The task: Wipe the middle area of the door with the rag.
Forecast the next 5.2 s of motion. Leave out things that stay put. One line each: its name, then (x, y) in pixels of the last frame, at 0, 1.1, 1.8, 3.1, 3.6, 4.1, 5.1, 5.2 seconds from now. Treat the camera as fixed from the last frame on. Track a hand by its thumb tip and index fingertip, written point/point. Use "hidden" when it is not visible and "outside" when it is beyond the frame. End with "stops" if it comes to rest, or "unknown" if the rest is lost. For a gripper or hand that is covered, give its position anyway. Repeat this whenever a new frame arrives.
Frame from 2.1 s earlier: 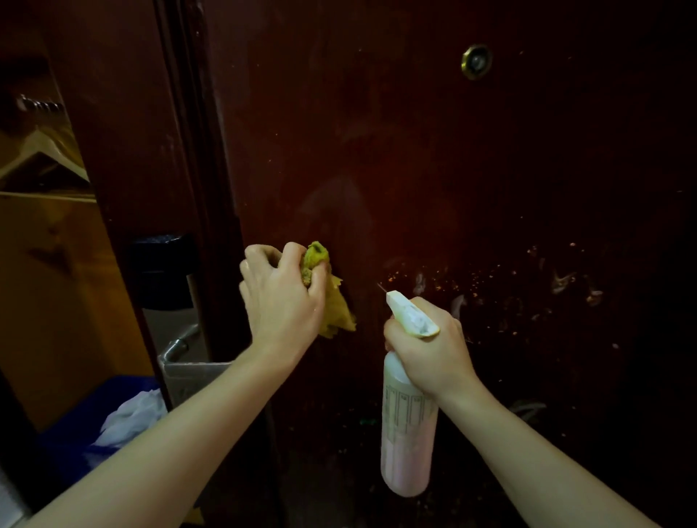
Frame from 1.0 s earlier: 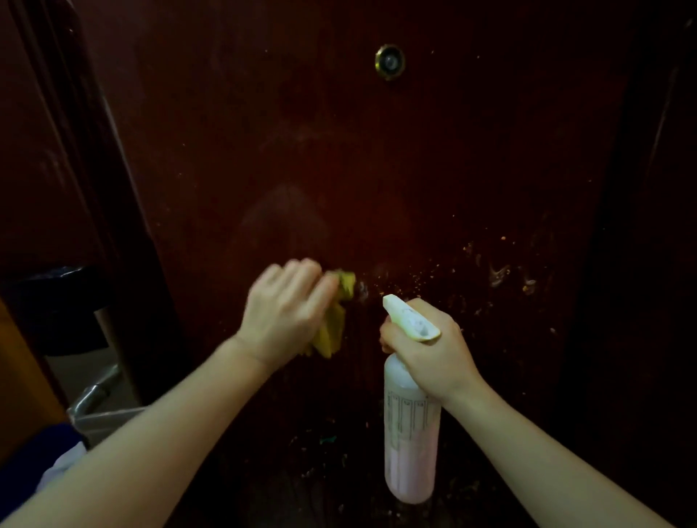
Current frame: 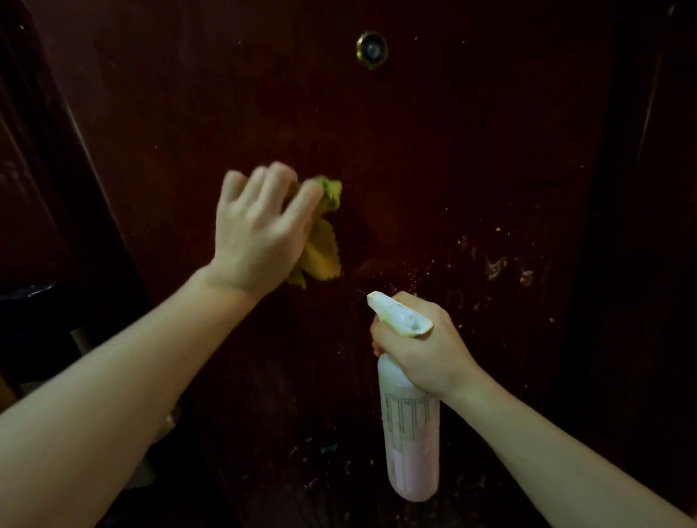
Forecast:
yellow rag: (319, 231) (357, 297) (374, 277) (434, 230) (421, 298) (445, 196) (481, 245) (488, 198)
spray bottle with pink liquid: (409, 398) (440, 400) (455, 385) (491, 373) (499, 356) (501, 357) (560, 349) (559, 347)
left hand: (309, 190)/(309, 188) (353, 270)/(363, 270) (372, 262)/(379, 249) (431, 196)/(409, 206) (422, 263)/(418, 266) (444, 151)/(422, 160) (481, 214)/(471, 211) (485, 158)/(465, 162)
right hand: (375, 325)/(385, 332) (421, 320)/(432, 331) (437, 313)/(443, 322) (467, 301)/(472, 309) (479, 276)/(490, 288) (476, 274)/(479, 284) (528, 271)/(533, 278) (529, 274)/(536, 280)

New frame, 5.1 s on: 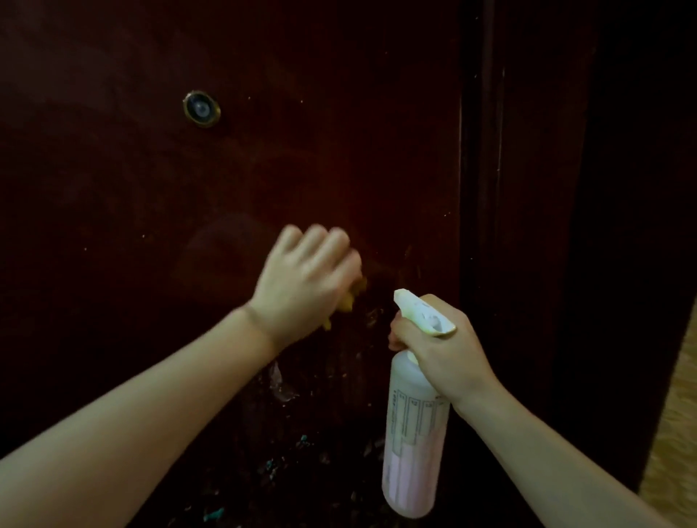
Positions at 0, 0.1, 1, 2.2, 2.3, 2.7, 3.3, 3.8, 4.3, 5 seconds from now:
yellow rag: (348, 296) (349, 250) (384, 285) (446, 301) (457, 249) (444, 334) (364, 362) (288, 375) (251, 479) outside
spray bottle with pink liquid: (417, 406) (421, 403) (450, 361) (495, 378) (496, 374) (488, 391) (425, 429) (384, 488) outside outside
left hand: (349, 265)/(337, 263) (342, 212)/(323, 216) (387, 249)/(369, 253) (449, 266)/(442, 265) (460, 214)/(447, 212) (443, 313)/(434, 316) (382, 290)/(373, 292) (291, 410)/(284, 335) (246, 462)/(256, 438) (199, 444)/(187, 474)
right hand: (393, 323)/(398, 330) (398, 325)/(403, 331) (432, 283)/(437, 292) (478, 297)/(486, 304) (479, 295)/(485, 298) (467, 312)/(476, 320) (391, 354)/(406, 356) (337, 414)/(342, 411) (281, 474)/(287, 470) (223, 458)/(235, 471)

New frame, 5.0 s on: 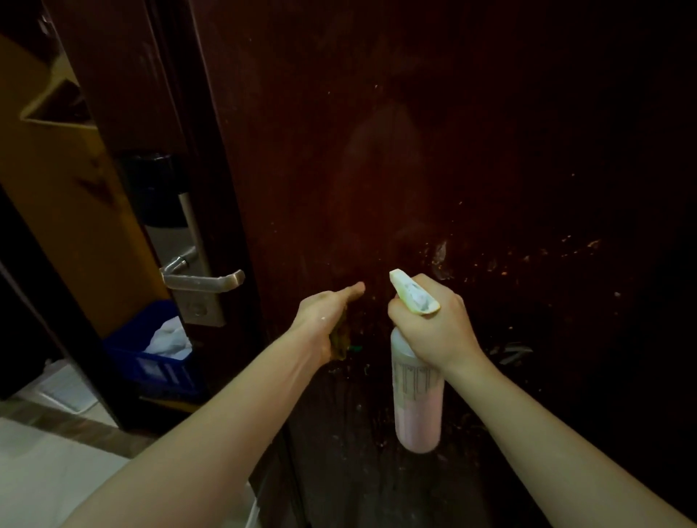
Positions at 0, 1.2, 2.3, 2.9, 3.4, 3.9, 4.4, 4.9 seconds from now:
yellow rag: (340, 335) (287, 213) (306, 234) (308, 224) (387, 232) (403, 275) (402, 279) (423, 232)
spray bottle with pink liquid: (417, 365) (377, 344) (403, 369) (395, 392) (407, 377) (414, 369) (430, 365) (437, 369)
left hand: (369, 287)/(358, 305) (289, 226)/(268, 208) (308, 248)/(295, 236) (303, 232)/(289, 224) (380, 242)/(369, 228) (397, 282)/(385, 269) (399, 286)/(384, 270) (416, 239)/(401, 217)
right hand: (392, 301)/(403, 312) (361, 284)/(363, 290) (389, 293)/(398, 308) (389, 305)/(388, 311) (429, 312)/(428, 315) (442, 320)/(442, 319) (450, 316)/(452, 315) (463, 318)/(462, 319)

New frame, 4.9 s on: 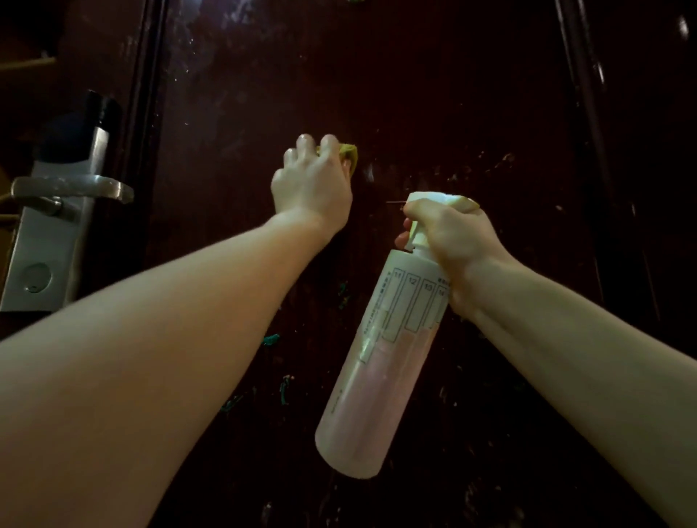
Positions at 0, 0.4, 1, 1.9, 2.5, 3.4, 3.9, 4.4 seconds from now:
yellow rag: (347, 158) (373, 169) (376, 167) (381, 172) (457, 194) (527, 184) (553, 217) hidden
spray bottle with pink liquid: (390, 336) (392, 328) (427, 338) (427, 335) (457, 329) (515, 323) (542, 328) (575, 370)
left hand: (340, 155)/(325, 147) (367, 167)/(354, 155) (371, 162)/(356, 154) (372, 170)/(357, 159) (456, 192)/(442, 184) (521, 178)/(506, 169) (566, 212)/(546, 199) (590, 237)/(581, 217)
right hand: (400, 206)/(400, 214) (408, 199)/(407, 199) (438, 209)/(437, 218) (450, 206)/(450, 213) (496, 202)/(502, 207) (561, 200)/(567, 200) (594, 205)/(591, 208) (609, 227)/(602, 232)

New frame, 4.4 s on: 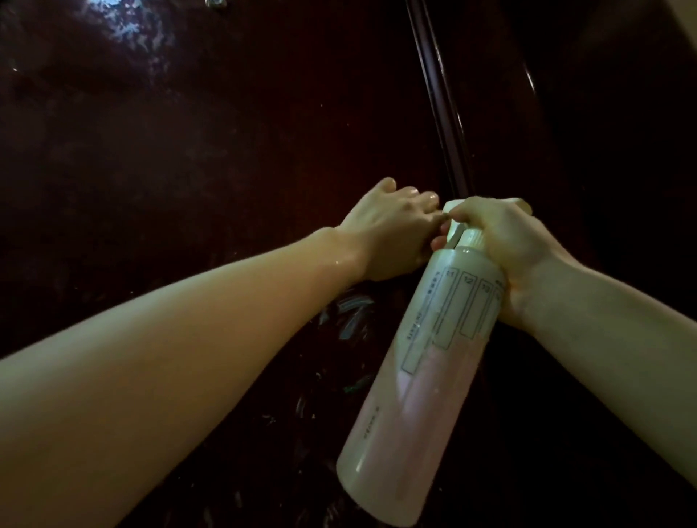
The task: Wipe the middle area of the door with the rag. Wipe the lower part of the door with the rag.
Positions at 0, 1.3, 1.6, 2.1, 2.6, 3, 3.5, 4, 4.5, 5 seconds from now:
yellow rag: hidden (243, 223) (79, 325) outside outside outside outside (0, 365) (22, 360) (43, 365)
spray bottle with pink liquid: (426, 361) (323, 509) outside outside outside outside outside outside outside outside
left hand: (442, 227)/(439, 210) (245, 214)/(246, 188) (150, 250)/(125, 289) outside outside outside outside outside (16, 354)/outside (36, 360)/(23, 351)
right hand: (442, 212)/(437, 219) (275, 332)/(266, 336) (173, 370)/(172, 367) (86, 378)/(87, 381) (14, 374)/(20, 376) outside (44, 390)/(49, 410) (59, 404)/(66, 406) (76, 398)/(81, 402) (82, 390)/(89, 394)

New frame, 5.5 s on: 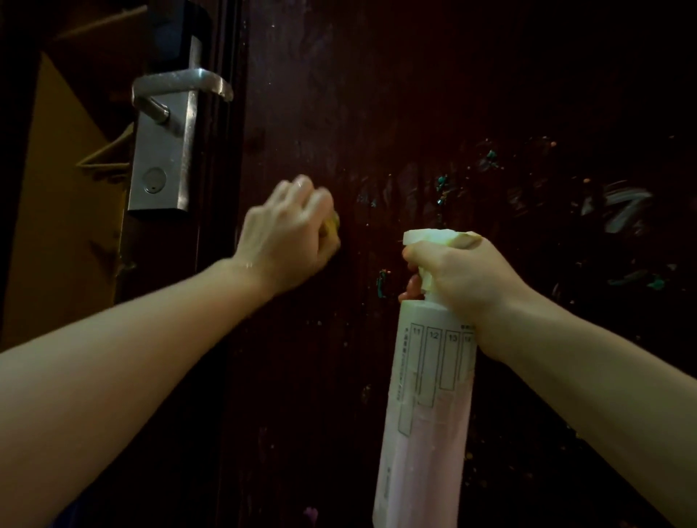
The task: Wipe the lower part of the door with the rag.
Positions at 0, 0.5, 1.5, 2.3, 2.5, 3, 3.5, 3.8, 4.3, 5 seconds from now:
yellow rag: (331, 225) (343, 256) (400, 222) (445, 253) (424, 187) (406, 228) (404, 209) (403, 209) (404, 209) (431, 170)
spray bottle with pink liquid: (429, 386) (427, 367) (480, 359) (502, 365) (504, 345) (503, 348) (509, 318) (507, 315) (504, 308) (535, 354)
left hand: (333, 224)/(318, 212) (339, 251)/(329, 241) (399, 220)/(386, 202) (447, 253)/(431, 233) (432, 189)/(410, 174) (412, 231)/(392, 215) (411, 212)/(387, 201) (412, 211)/(386, 199) (412, 211)/(386, 199) (439, 164)/(417, 149)
right hand: (398, 251)/(402, 262) (412, 225)/(412, 233) (473, 214)/(468, 217) (490, 218)/(491, 227) (500, 191)/(494, 198) (501, 196)/(496, 201) (519, 177)/(517, 177) (524, 171)/(521, 170) (521, 169)/(518, 171) (535, 195)/(533, 201)

